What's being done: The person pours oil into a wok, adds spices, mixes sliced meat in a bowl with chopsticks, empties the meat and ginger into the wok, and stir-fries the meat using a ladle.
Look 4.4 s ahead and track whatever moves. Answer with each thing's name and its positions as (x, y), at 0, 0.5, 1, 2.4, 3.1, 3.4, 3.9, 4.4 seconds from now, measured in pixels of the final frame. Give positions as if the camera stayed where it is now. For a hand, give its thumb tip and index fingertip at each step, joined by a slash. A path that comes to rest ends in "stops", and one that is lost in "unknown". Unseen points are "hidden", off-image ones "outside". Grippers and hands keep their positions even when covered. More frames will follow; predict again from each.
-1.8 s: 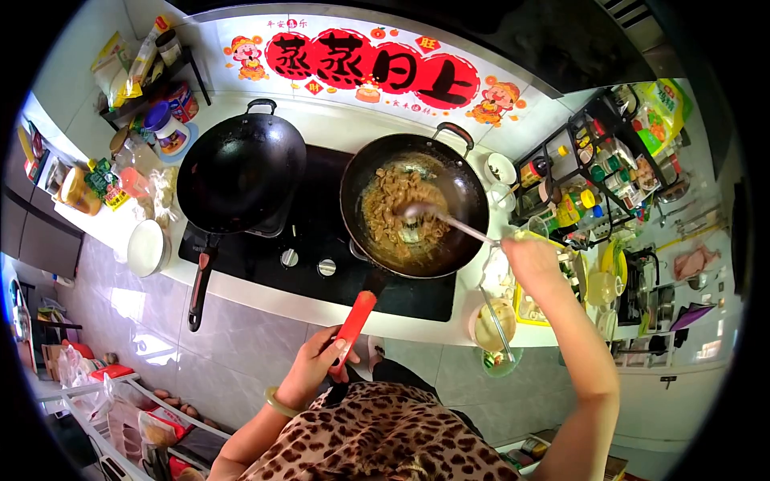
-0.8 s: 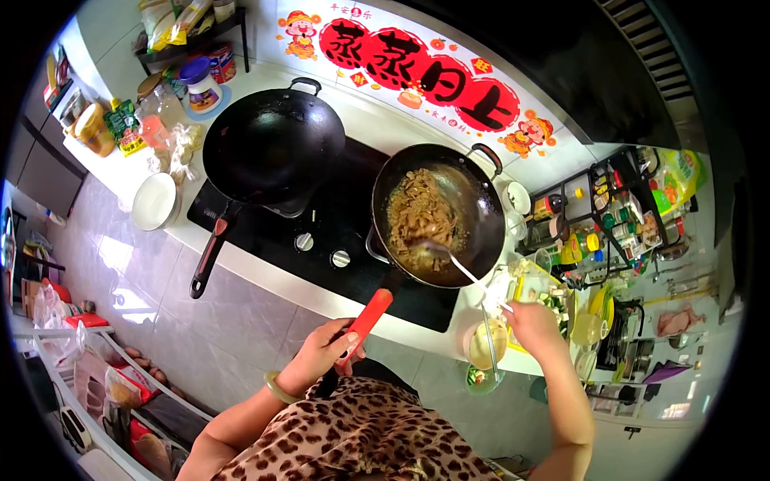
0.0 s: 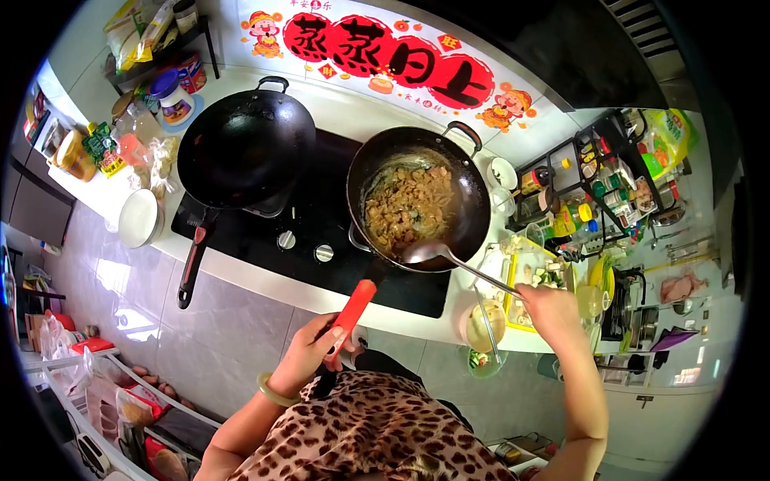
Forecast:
long metal ladle: (470, 269) (469, 176) (437, 280) (456, 220) (466, 260) (449, 265) (445, 178) (503, 247)
right hand: (517, 281)/(515, 278) (496, 194)/(498, 197) (467, 308)/(466, 306) (494, 232)/(493, 234) (492, 289)/(498, 295) (481, 284)/(486, 286) (462, 194)/(466, 202) (559, 264)/(554, 258)

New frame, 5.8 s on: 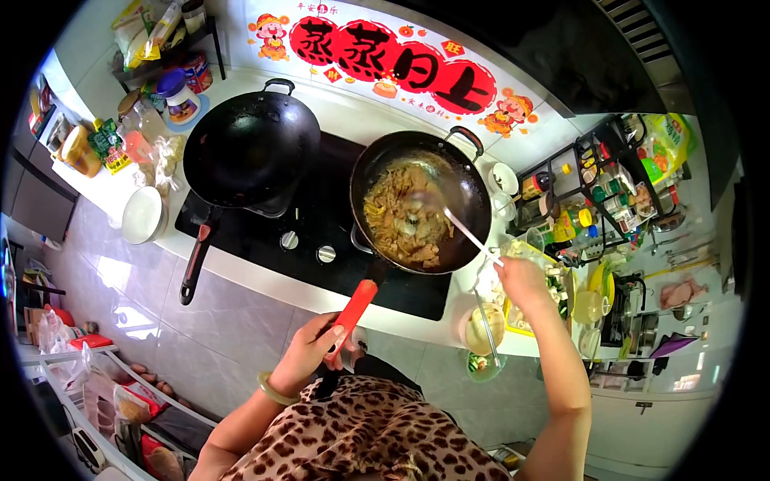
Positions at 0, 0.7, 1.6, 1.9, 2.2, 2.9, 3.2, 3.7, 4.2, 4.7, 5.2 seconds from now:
long metal ladle: (462, 228) (472, 257) (484, 257) (497, 206) (441, 205) (464, 190) (421, 210) (486, 271) (484, 195) (461, 258) (448, 212)
left hand: (331, 309)/(339, 301) (329, 311)/(337, 303) (331, 308)/(339, 301) (331, 309)/(339, 302) (330, 309)/(339, 301) (330, 309)/(339, 301) (330, 310)/(338, 303) (331, 310)/(339, 307) (331, 311)/(339, 303) (335, 305)/(344, 298) (317, 323)/(327, 305)
right hand: (487, 252)/(492, 256) (529, 262)/(519, 251) (517, 263)/(529, 263) (519, 230)/(519, 230) (457, 225)/(453, 231) (484, 213)/(489, 217) (455, 223)/(463, 223) (534, 273)/(532, 269) (492, 203)/(497, 208) (476, 288)/(481, 293) (463, 240)/(467, 240)

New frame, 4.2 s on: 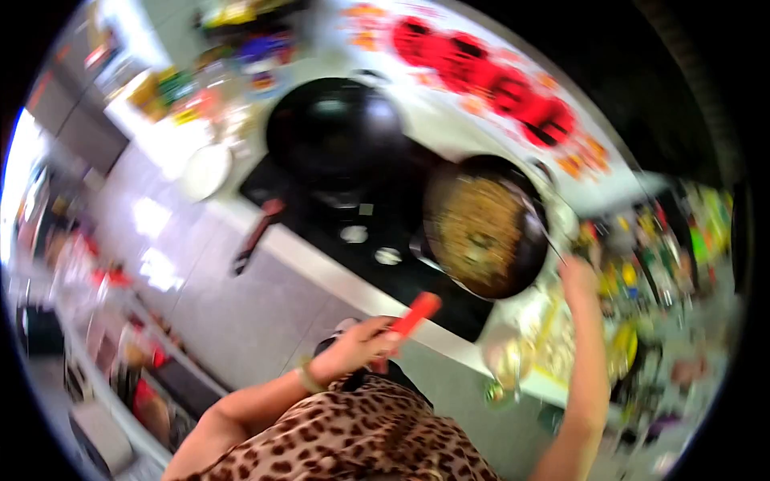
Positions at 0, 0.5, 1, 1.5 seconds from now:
long metal ladle: (545, 236) (514, 292) (511, 246) (511, 267)
left hand: (386, 317)/(393, 310) (392, 312)/(398, 306) (371, 326)/(381, 310) (385, 331)/(393, 317)
right hand: (551, 245)/(553, 251) (521, 324)/(523, 330) (519, 276)/(522, 277) (527, 295)/(528, 297)

